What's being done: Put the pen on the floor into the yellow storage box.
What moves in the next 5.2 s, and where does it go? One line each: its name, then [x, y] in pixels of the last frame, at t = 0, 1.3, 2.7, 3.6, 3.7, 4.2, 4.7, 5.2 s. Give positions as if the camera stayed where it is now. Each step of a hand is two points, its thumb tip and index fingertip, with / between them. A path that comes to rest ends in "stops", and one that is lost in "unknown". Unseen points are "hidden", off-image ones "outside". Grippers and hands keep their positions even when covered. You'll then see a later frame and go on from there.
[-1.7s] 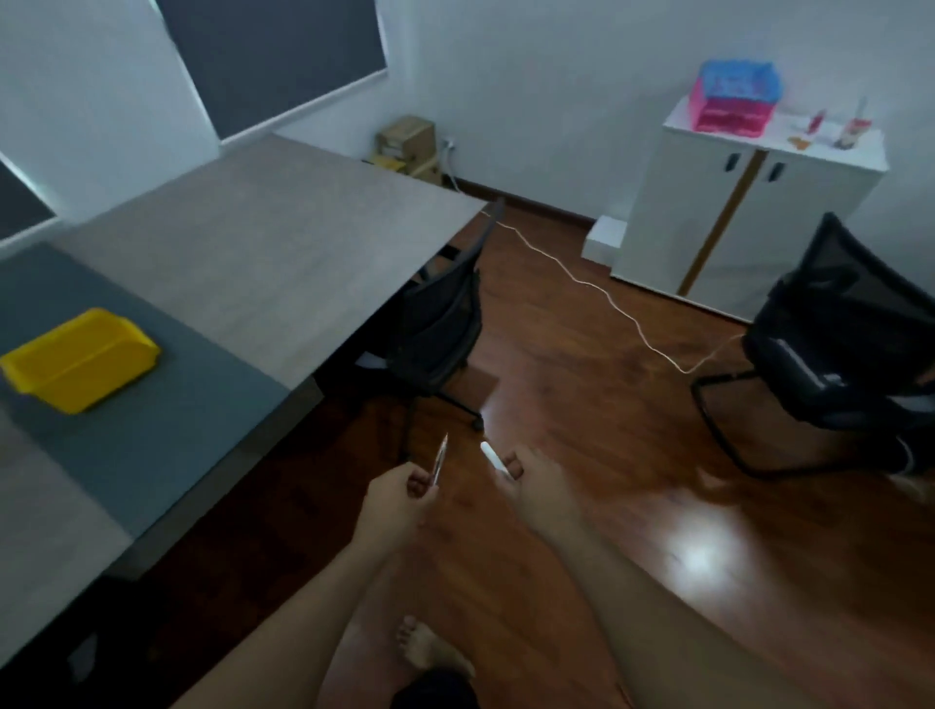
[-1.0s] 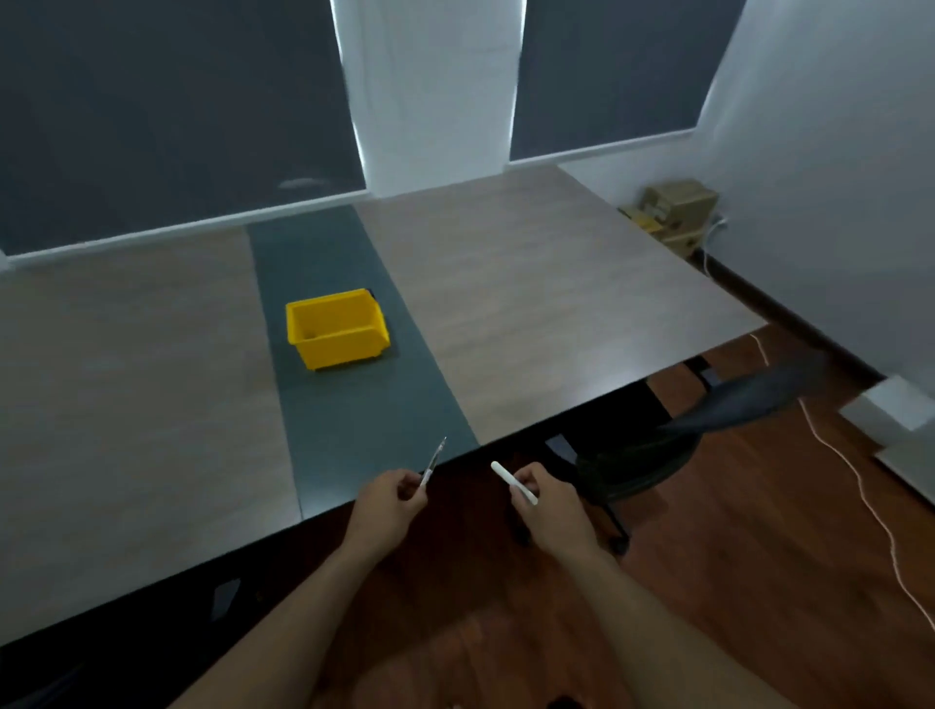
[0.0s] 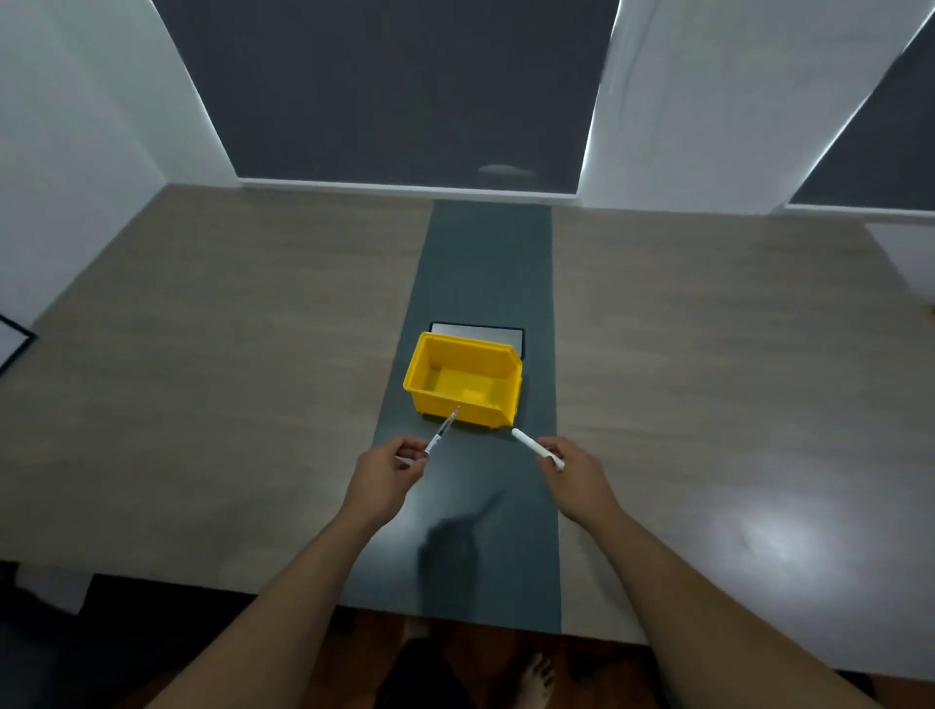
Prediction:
slim white and black pen: [437, 437] [438, 362] hidden hidden hidden hidden hidden hidden
white highlighter pen: [538, 447] [444, 382] hidden hidden hidden hidden hidden hidden
left hand: [424, 460]/[426, 452] [420, 373]/[427, 366] [429, 697]/[449, 685] outside outside unknown
right hand: [547, 457]/[538, 449] [487, 400]/[492, 395] outside outside outside unknown

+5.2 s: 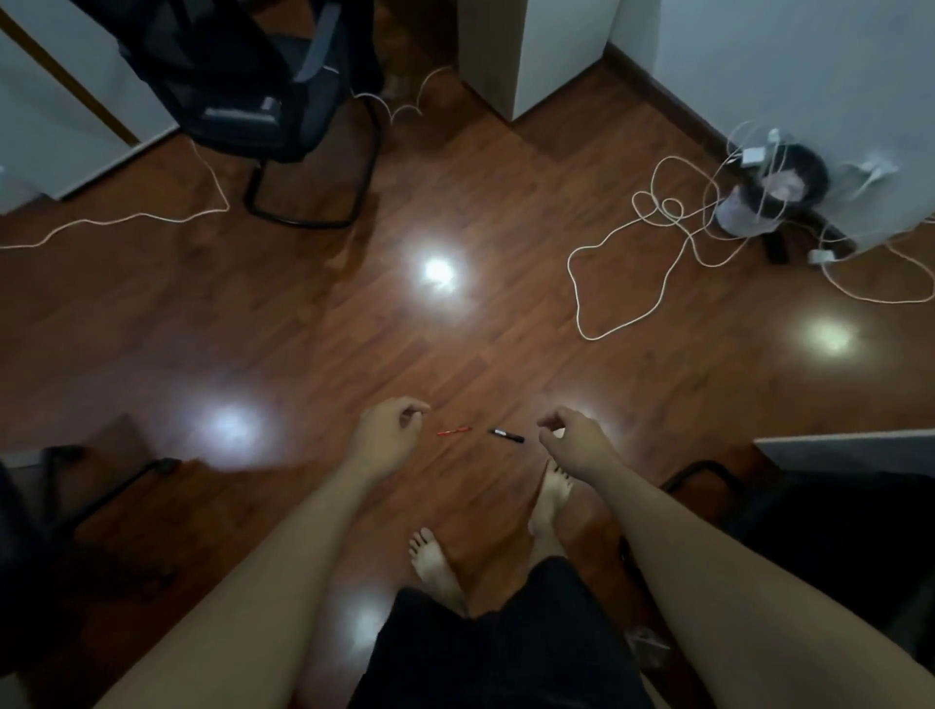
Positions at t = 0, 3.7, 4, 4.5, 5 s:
red pen: [453, 430] outside outside outside outside
black marker with white label: [507, 434] outside outside outside outside
left hand: [417, 417]/[427, 413] outside outside outside outside
right hand: [543, 432]/[540, 429] outside outside outside outside

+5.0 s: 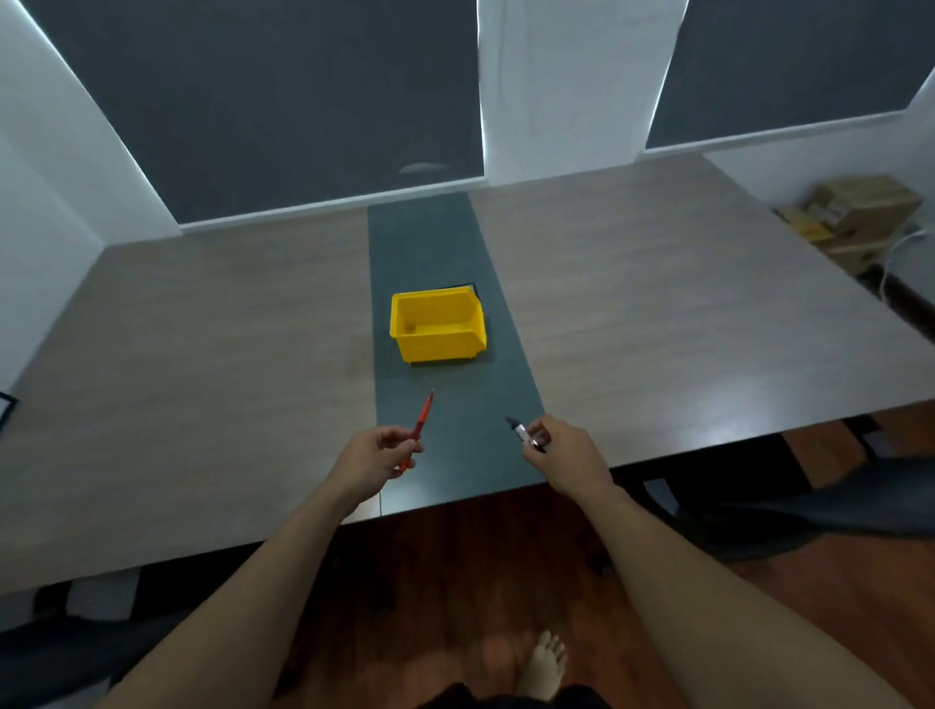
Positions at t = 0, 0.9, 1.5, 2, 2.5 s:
red pen: [419, 424] [410, 317] [413, 304] [426, 316] [426, 317]
black marker with white label: [526, 436] [484, 310] [460, 299] [450, 310] [428, 310]
left hand: [410, 444]/[415, 442] [405, 332]/[406, 328] [405, 312]/[405, 309] [415, 316]/[421, 314] [415, 314]/[414, 311]
right hand: [526, 448]/[530, 440] [484, 322]/[484, 320] [470, 309]/[469, 306] [460, 321]/[458, 316] [455, 311]/[455, 304]

